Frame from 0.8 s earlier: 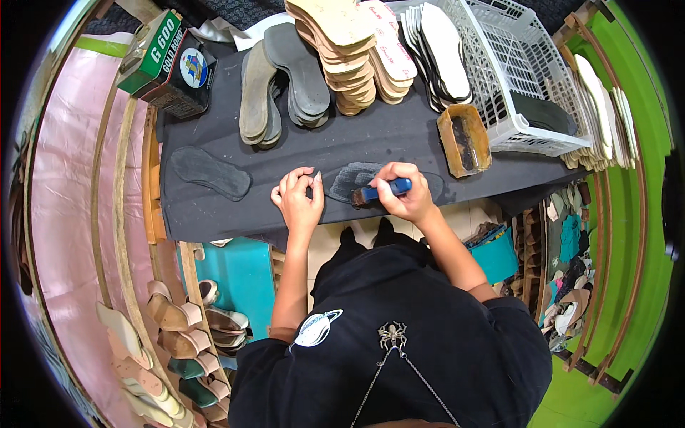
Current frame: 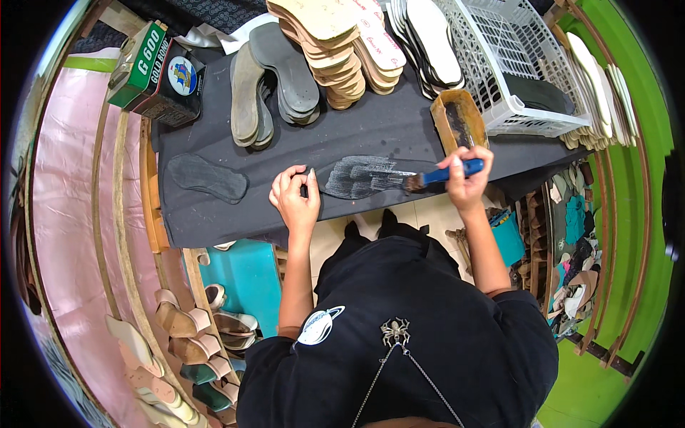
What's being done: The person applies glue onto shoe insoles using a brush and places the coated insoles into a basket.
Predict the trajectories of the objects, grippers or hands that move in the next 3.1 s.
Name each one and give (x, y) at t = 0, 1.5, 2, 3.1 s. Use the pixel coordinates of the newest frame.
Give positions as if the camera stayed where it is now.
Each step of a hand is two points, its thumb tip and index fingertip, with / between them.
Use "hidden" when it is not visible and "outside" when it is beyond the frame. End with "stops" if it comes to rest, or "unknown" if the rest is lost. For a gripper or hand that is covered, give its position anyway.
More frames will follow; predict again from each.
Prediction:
blue-handled glue brush: (442, 174) (409, 146) (416, 150) (450, 168)
right hand: (448, 160)/(463, 154) (416, 124)/(428, 121) (423, 131)/(437, 125) (457, 149)/(469, 150)

